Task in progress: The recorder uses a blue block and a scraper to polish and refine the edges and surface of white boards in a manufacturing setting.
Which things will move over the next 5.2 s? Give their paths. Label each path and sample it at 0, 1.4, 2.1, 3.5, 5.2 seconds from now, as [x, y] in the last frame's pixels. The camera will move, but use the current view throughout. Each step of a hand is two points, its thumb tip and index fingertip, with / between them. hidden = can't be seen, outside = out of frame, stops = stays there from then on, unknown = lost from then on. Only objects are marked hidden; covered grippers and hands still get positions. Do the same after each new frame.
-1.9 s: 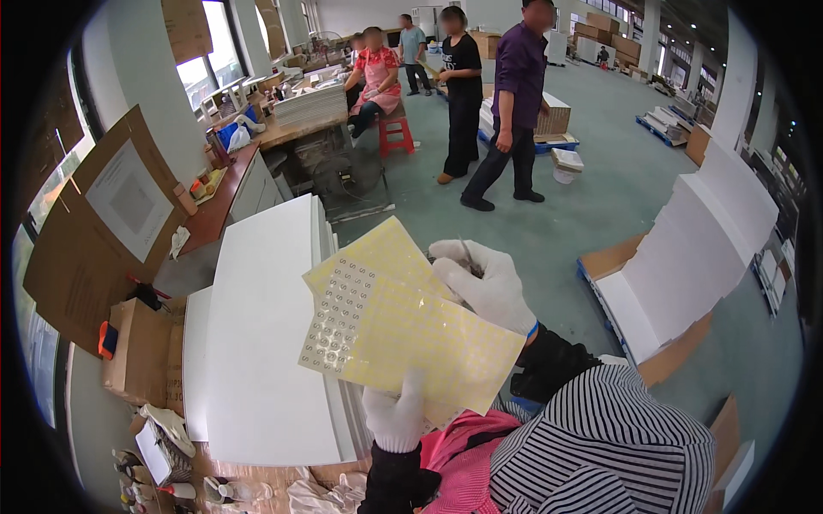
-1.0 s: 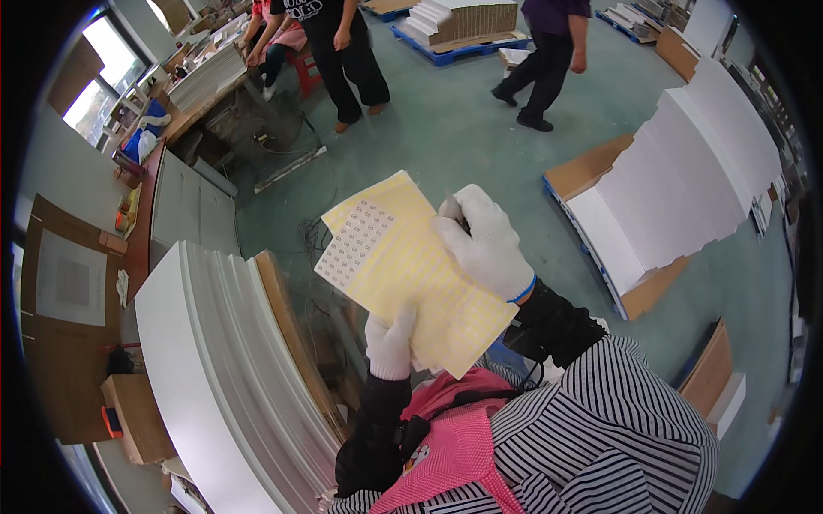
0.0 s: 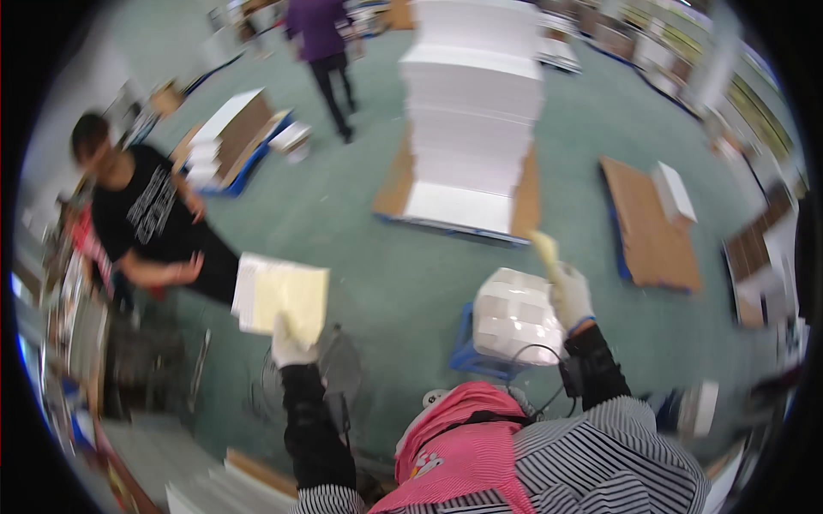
yellow sticker backing sheet: [547, 254] [457, 340] [342, 358] hidden outside
bunch of sticker sheets: [283, 296] [464, 172] [464, 172] [464, 172] hidden
left hand: [298, 325]/[286, 312] [413, 280]/[431, 274] [322, 400]/[334, 373] [328, 388]/[334, 378] outside
right hand: [556, 268]/[551, 272] [453, 322]/[463, 334] [335, 318]/[339, 313] [546, 117]/[554, 102] outside

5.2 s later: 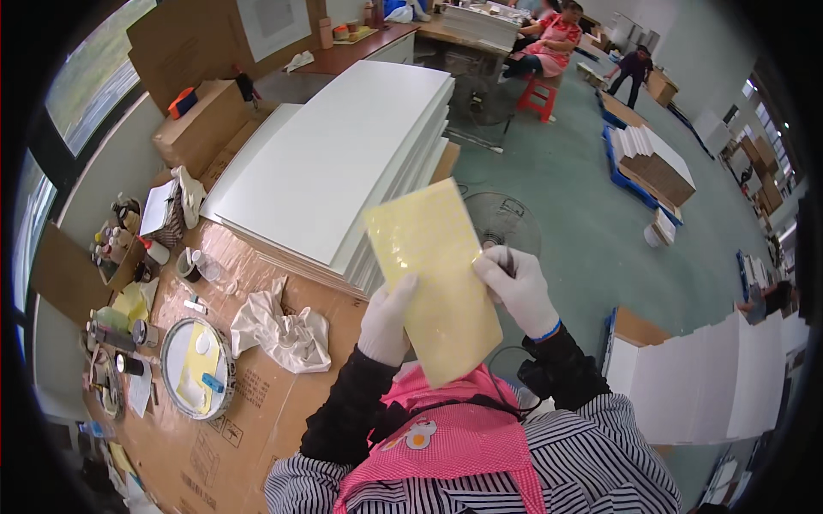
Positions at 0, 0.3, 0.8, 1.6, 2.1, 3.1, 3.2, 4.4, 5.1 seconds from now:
yellow sticker backing sheet: [433, 280] [393, 196] [141, 301] [160, 303] [155, 294] stops
small metal scraper: [508, 261] [465, 180] [358, 167] [384, 180] [357, 151] [371, 134] [368, 137] [328, 157] [330, 149]
white board with groove and holes: [334, 157] [334, 157] [334, 157] [334, 157] [334, 157] [338, 159] [335, 157] [309, 180] [324, 162]
left hand: [413, 279]/[428, 270] [383, 235]/[393, 226] [161, 347]/[144, 331] [158, 307]/[156, 325] [156, 288]/[142, 294] [350, 255]/[296, 256] [353, 251]/[295, 254] [363, 237]/[295, 258] [372, 271]/[289, 266]
right hand: [480, 264]/[475, 266] [437, 187]/[432, 190] [335, 187]/[320, 180] [374, 186]/[368, 179] [340, 156]/[324, 170] [371, 129]/[366, 128] [369, 135]/[363, 134] [335, 165]/[320, 165] [332, 172]/[320, 174]

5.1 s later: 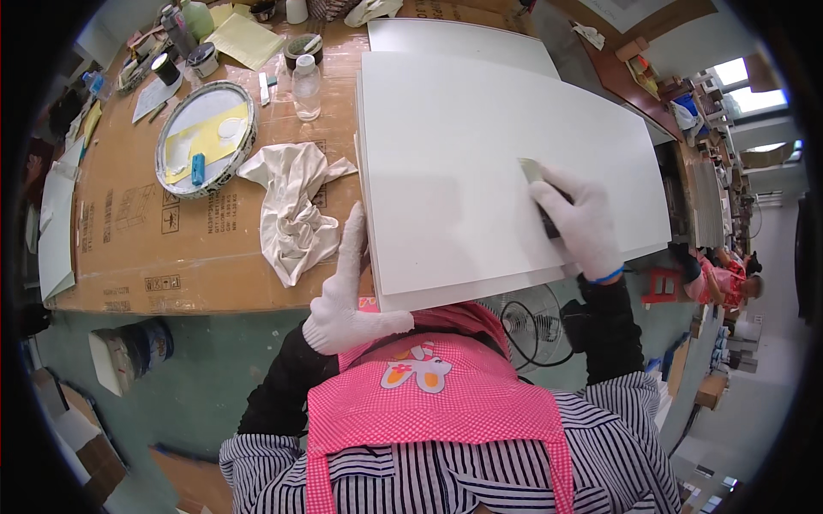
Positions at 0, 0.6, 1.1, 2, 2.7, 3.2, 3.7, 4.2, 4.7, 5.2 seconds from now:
small metal scraper: [536, 176] [422, 267] hidden hidden hidden [432, 169] [396, 274] [413, 179] [435, 267] [433, 259]
white board with groove and holes: [514, 173] [517, 166] [525, 172] [450, 121] [450, 123] [518, 164] [511, 161] stops
left hand: [405, 319]/[351, 204] [405, 293]/[355, 207] [428, 281]/[375, 206] [419, 266]/[375, 185] [426, 259]/[380, 184] [407, 289]/[363, 207] [416, 293]/[355, 207] [421, 297]/[357, 205] [419, 304]/[358, 205] [418, 303]/[357, 207]
right hand: [506, 199]/[494, 174] [457, 278]/[429, 259] [470, 253]/[446, 243] [464, 240]/[440, 224] [452, 246]/[426, 228] [457, 195]/[436, 172] [426, 255]/[399, 241] [430, 231]/[404, 217] [456, 249]/[433, 244] [461, 252]/[430, 252]

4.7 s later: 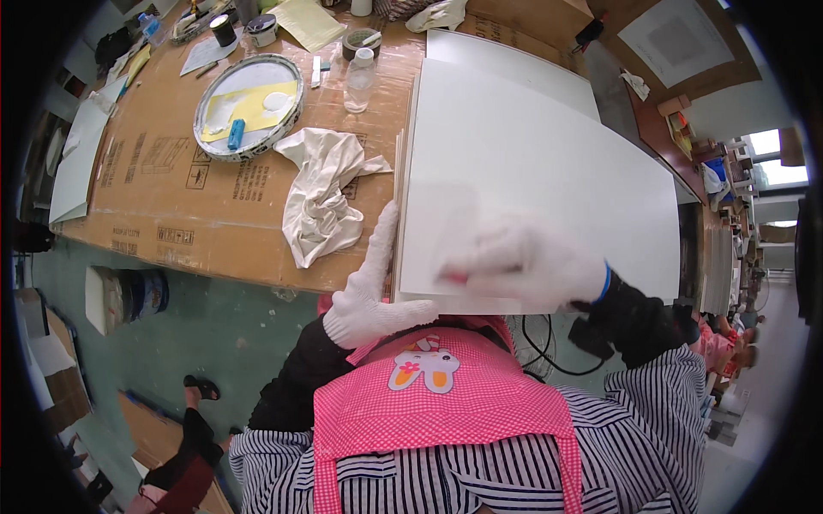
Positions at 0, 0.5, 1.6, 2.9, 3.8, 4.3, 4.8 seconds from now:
small metal scraper: [454, 276] [454, 269] [451, 262] [425, 72] [610, 159] [581, 250] [598, 250]
white board with groove and holes: [547, 193] [544, 188] [545, 192] [551, 206] [543, 209] [528, 209] [526, 208]
left hand: [430, 309]/[391, 203] [430, 308]/[389, 204] [426, 309]/[386, 206] [419, 269]/[386, 180] [379, 246]/[357, 194] [355, 246]/[342, 206] [340, 237]/[336, 204]
right hand: [477, 264]/[456, 255] [481, 267]/[452, 261] [482, 275]/[459, 265] [445, 72]/[433, 62] [613, 174]/[609, 161] [604, 251]/[601, 224] [619, 263]/[618, 241]

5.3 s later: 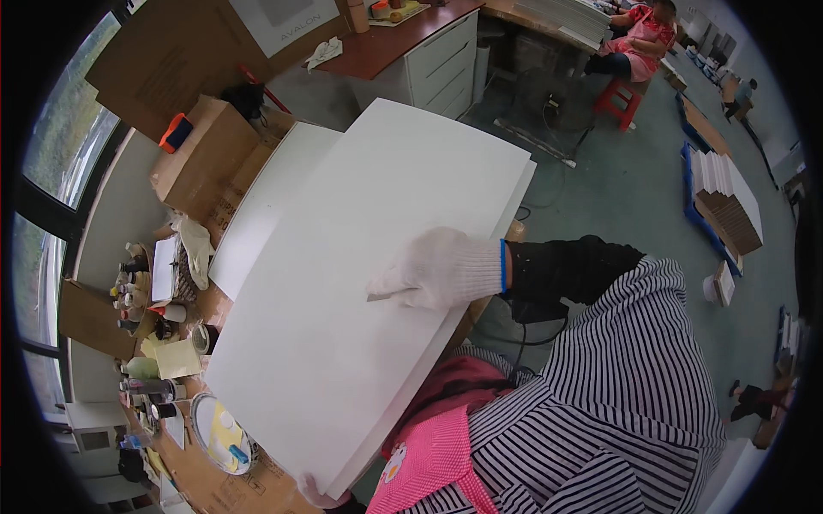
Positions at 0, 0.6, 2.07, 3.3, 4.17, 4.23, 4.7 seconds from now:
small metal scraper: [382, 296] [454, 132] hidden hidden hidden hidden hidden
white board with groove and holes: [366, 283] [367, 284] [317, 338] [186, 340] [227, 277] [235, 275] [207, 304]
left hand: [304, 470]/[297, 450] [305, 479]/[296, 457] [296, 453]/[257, 436] [123, 448]/[116, 439] [130, 417]/[124, 408] [134, 409]/[125, 406] [141, 417]/[132, 418]
right hand: [408, 261]/[386, 253] [462, 143]/[451, 136] [481, 158]/[498, 148] [425, 0]/outside [412, 234]/[394, 201] [402, 281]/[376, 252] [361, 468]/[338, 462]

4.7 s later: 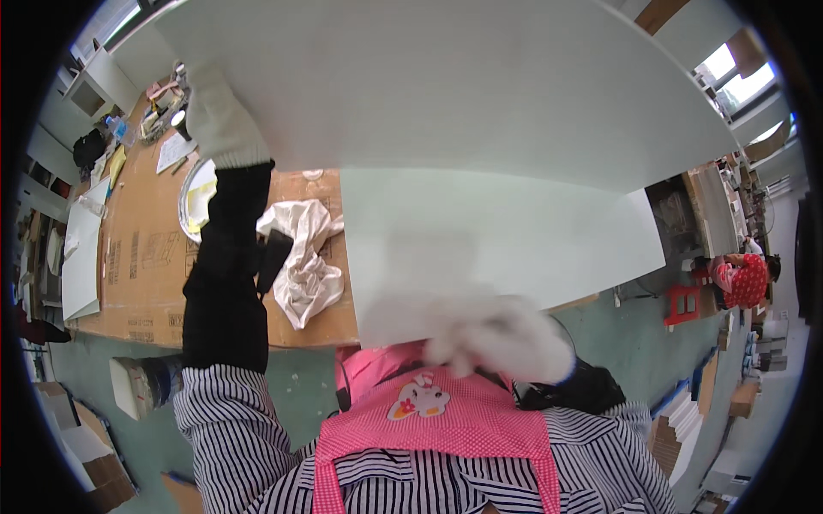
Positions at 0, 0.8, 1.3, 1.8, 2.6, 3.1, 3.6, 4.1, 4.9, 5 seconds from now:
small metal scraper: hidden [603, 364] [622, 169] [588, 161] [608, 164] [611, 162] [613, 160] [615, 159] hidden hidden
white board with groove and holes: [450, 90] [481, 267] [477, 258] [471, 265] [479, 267] [463, 268] [465, 268] [477, 263] [465, 270] [465, 271]
left hand: [232, 73]/[216, 65] [309, 315]/[289, 315] [283, 303]/[296, 283] [290, 309]/[292, 280] [296, 315]/[284, 268] [308, 309]/[291, 262] stops
right hand: [489, 330]/[451, 310] [624, 328]/[605, 315] [628, 182]/[623, 183] [585, 167]/[586, 169] [607, 167]/[610, 173] [375, 193]/[378, 190] [340, 189]/[352, 190] [614, 163]/[615, 168] [378, 200]/[375, 185] [321, 204]/[316, 194]

